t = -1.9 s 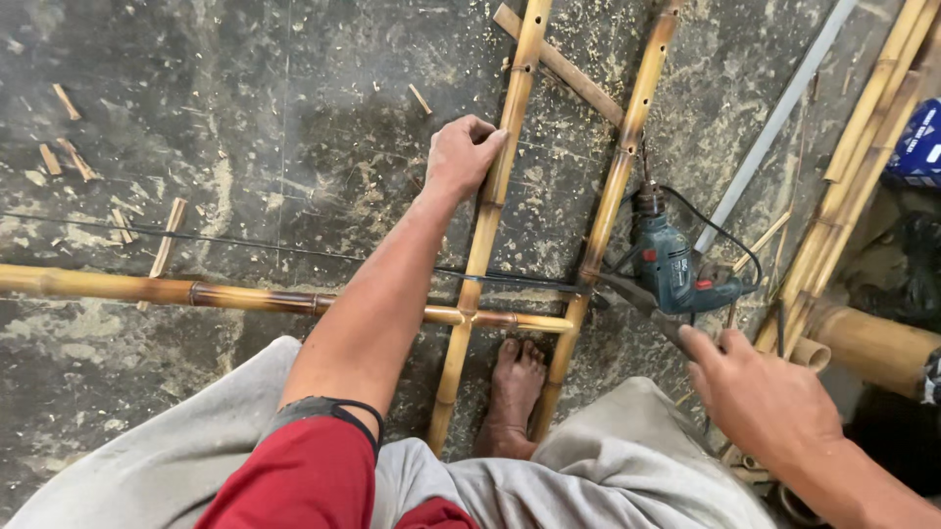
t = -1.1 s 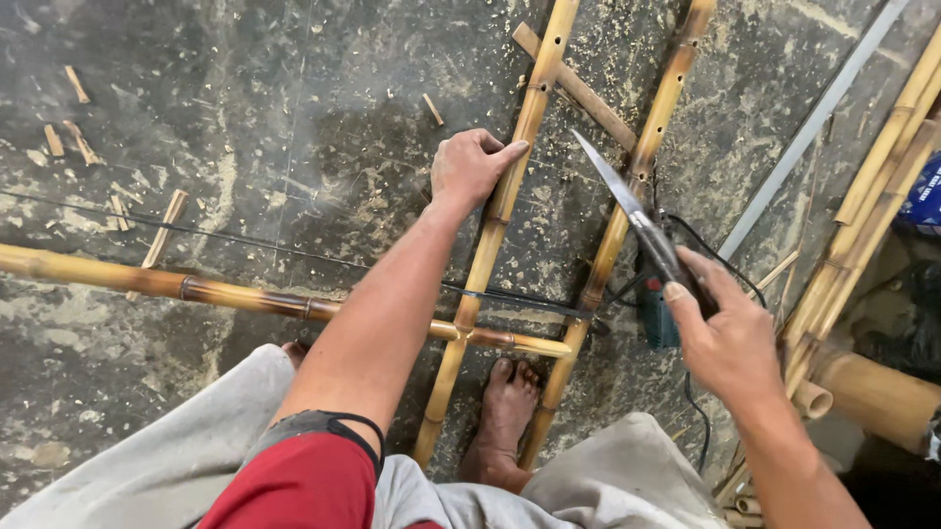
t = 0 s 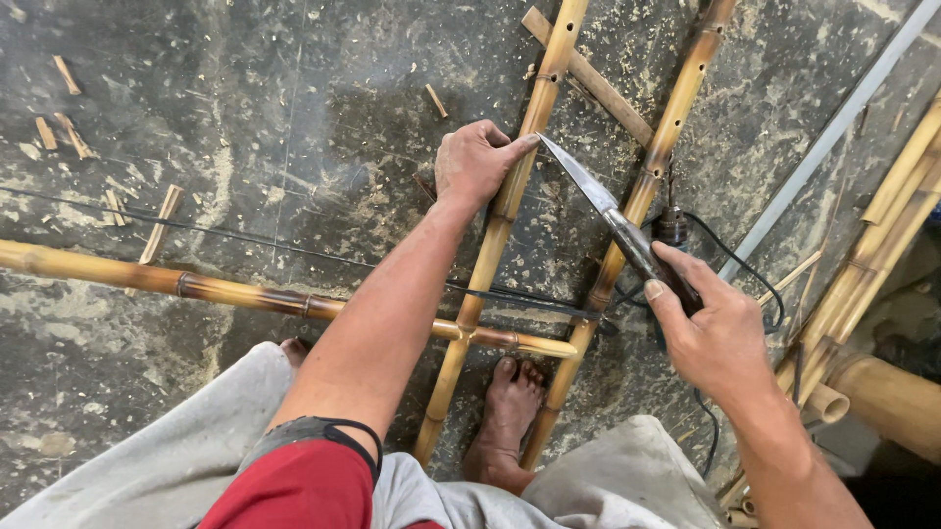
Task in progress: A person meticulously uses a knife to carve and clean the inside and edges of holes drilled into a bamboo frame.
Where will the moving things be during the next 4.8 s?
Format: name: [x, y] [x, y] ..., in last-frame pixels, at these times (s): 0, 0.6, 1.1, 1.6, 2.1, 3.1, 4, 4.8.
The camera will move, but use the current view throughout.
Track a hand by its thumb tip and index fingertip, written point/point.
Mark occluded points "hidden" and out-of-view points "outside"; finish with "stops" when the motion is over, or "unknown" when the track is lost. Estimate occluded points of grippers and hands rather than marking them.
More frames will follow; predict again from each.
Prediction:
knife with a dark handle: [615, 219] [629, 200] [619, 173] [615, 210] [596, 269] [590, 265] [623, 247] [599, 252]
left hand: [535, 140]/[511, 146] [531, 156]/[511, 166] [525, 156]/[512, 165] [509, 177]/[510, 176] [517, 177]/[504, 166] [520, 176]/[504, 168] [520, 176]/[505, 183] [522, 173]/[504, 184]
right hand: [651, 285]/[656, 244] [671, 252]/[673, 213] [679, 198]/[666, 184] [646, 264]/[648, 215] [631, 334]/[630, 293] [622, 330]/[622, 289] [653, 328]/[678, 279] [632, 324]/[649, 277]

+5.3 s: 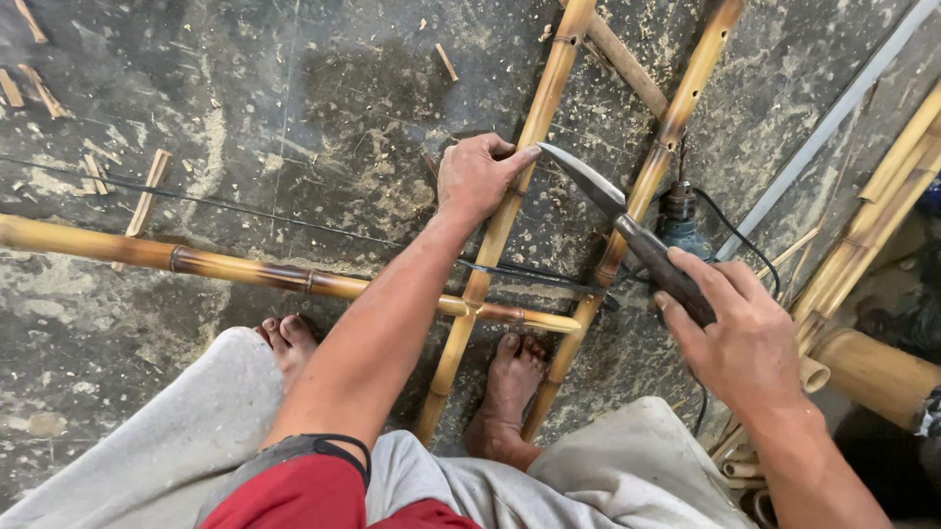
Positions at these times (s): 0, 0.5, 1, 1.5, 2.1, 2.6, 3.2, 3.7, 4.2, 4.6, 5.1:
knife with a dark handle: [625, 225] [619, 186] [606, 185] [622, 207] [608, 286] [605, 281] [604, 274] [600, 256] [597, 250] [606, 250] [688, 400]
left hand: [536, 148]/[518, 159] [522, 215]/[492, 206] [520, 215]/[495, 206] [524, 211]/[494, 217] [522, 203]/[495, 204] [521, 205]/[492, 213] [527, 211]/[493, 212] [523, 214]/[495, 210] [519, 214]/[495, 214] [519, 216]/[490, 217] [513, 221]/[483, 206]
right hand: [665, 302]/[677, 251] [687, 215]/[675, 191] [704, 202]/[657, 185] [659, 264]/[659, 209] [645, 346]/[647, 305] [643, 349]/[650, 303] [645, 338]/[650, 290] [649, 293]/[652, 268] [643, 298]/[650, 250] [649, 300]/[664, 242] [652, 417]/[659, 417]

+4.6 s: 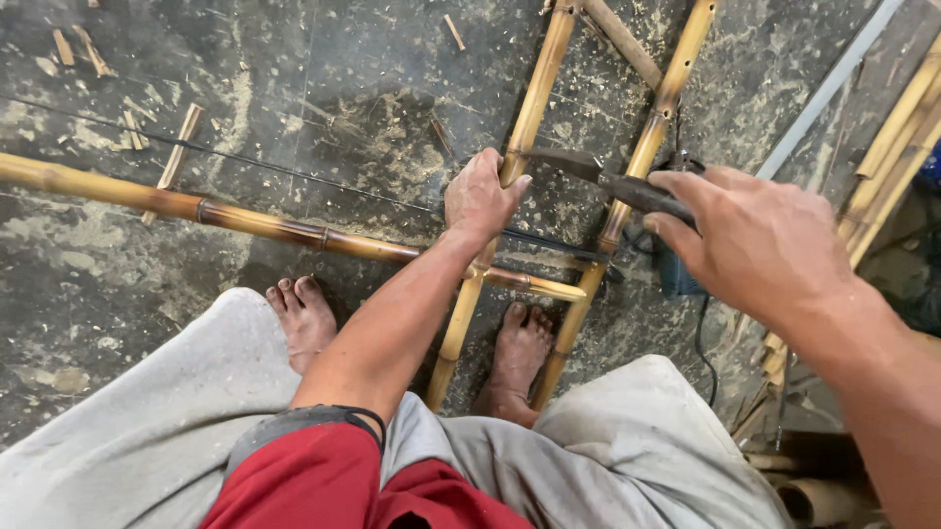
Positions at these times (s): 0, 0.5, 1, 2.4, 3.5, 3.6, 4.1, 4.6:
knife with a dark handle: [609, 181] [697, 370] [659, 363] hidden hidden hidden hidden hidden
teal corded electric drill: [679, 257] [679, 257] [679, 257] [722, 329] [750, 308] [755, 308] [826, 222] [830, 209]
left hand: [526, 178]/[499, 180] [520, 186]/[491, 172] [528, 170]/[497, 160] [756, 267]/[747, 277] [774, 237]/[745, 241] [775, 233]/[755, 242] [785, 140]/[801, 167] [766, 126]/[789, 156]
right hand: [650, 221]/[664, 171] [661, 388]/[669, 389] [632, 381]/[643, 392] [806, 362]/[752, 303] [742, 372]/[787, 350] [745, 370]/[793, 350] [841, 274]/[899, 227] [841, 258]/[880, 230]

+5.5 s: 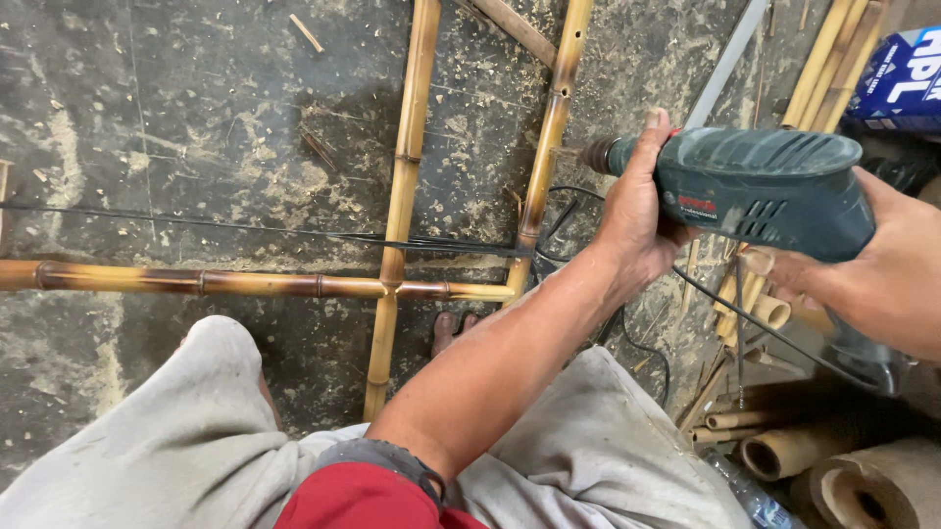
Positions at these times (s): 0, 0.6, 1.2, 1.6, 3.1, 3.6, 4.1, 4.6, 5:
teal corded electric drill: [747, 185] [743, 190] [729, 191] [798, 265] [701, 315] [715, 288] [714, 248] [731, 255] [735, 257]
left hand: [662, 112]/[680, 140] [657, 117]/[682, 149] [646, 122]/[692, 149] [718, 174]/[742, 195] [590, 211]/[661, 236] [629, 206]/[663, 232] [616, 171]/[655, 199] [642, 179]/[669, 203] [647, 187]/[678, 219]
right hand: [742, 254]/[773, 191] [744, 261]/[779, 195] [730, 256]/[769, 182] [807, 346]/[862, 260] [710, 385]/[750, 335] [723, 351]/[768, 274] [724, 307]/[779, 242] [743, 320]/[792, 238] [748, 321]/[798, 253]

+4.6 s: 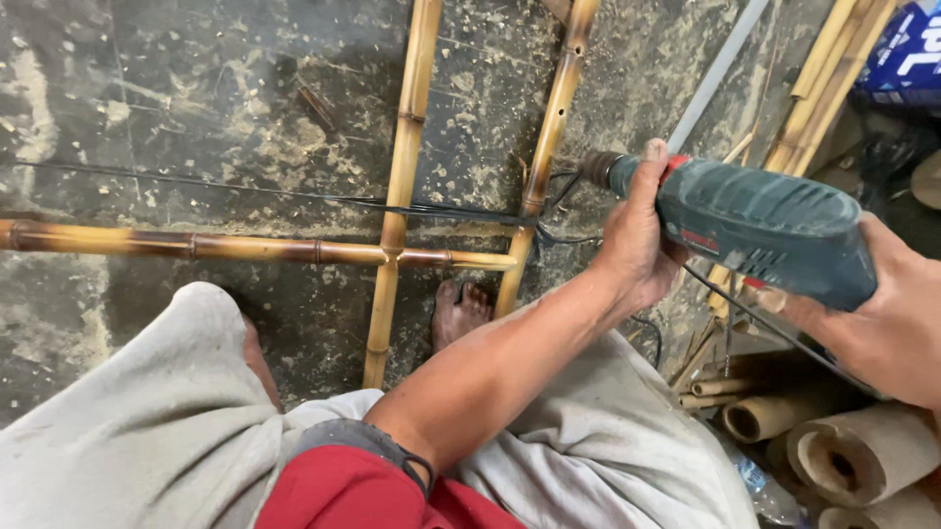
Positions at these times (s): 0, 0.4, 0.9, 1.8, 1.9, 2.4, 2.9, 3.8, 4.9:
teal corded electric drill: [747, 225] [749, 228] [742, 228] [743, 308] [744, 320] [709, 323] [706, 316] [694, 293] [705, 285]
left hand: [658, 146]/[684, 172] [663, 154]/[692, 188] [652, 150]/[681, 185] [617, 200]/[703, 227] [622, 210]/[675, 226] [592, 225]/[670, 251] [592, 220]/[667, 245] [611, 201]/[639, 235] [631, 204]/[656, 234]
right hand: [756, 290]/[808, 207] [759, 292]/[811, 223] [753, 290]/[796, 213] [760, 378]/[803, 324] [750, 387]/[780, 331] [736, 400]/[772, 351] [738, 396]/[776, 335] [715, 361]/[760, 295] [720, 343]/[747, 273]

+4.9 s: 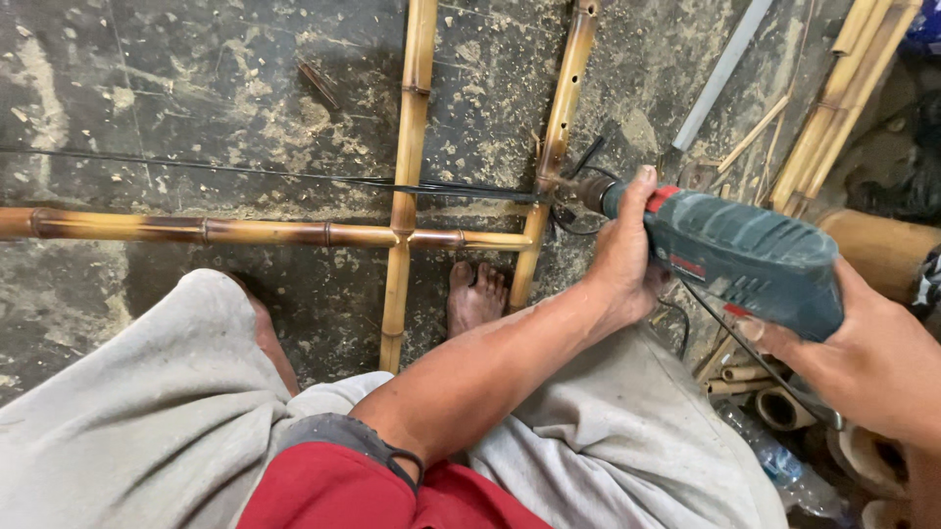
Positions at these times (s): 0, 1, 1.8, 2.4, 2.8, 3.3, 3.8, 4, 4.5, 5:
teal corded electric drill: [731, 260] [823, 150] outside outside outside outside [752, 1] [793, 18] [687, 12] outside
left hand: [649, 174]/[676, 206] [598, 28]/[679, 52] outside outside outside outside outside outside outside outside
right hand: [747, 322]/[779, 246] [822, 260]/[933, 160] [694, 92]/[765, 63] [673, 98]/[764, 47] [665, 96]/[748, 34] outside [818, 141]/[822, 179] [818, 167]/[846, 146] [675, 120]/[737, 99] [660, 89]/[752, 37]

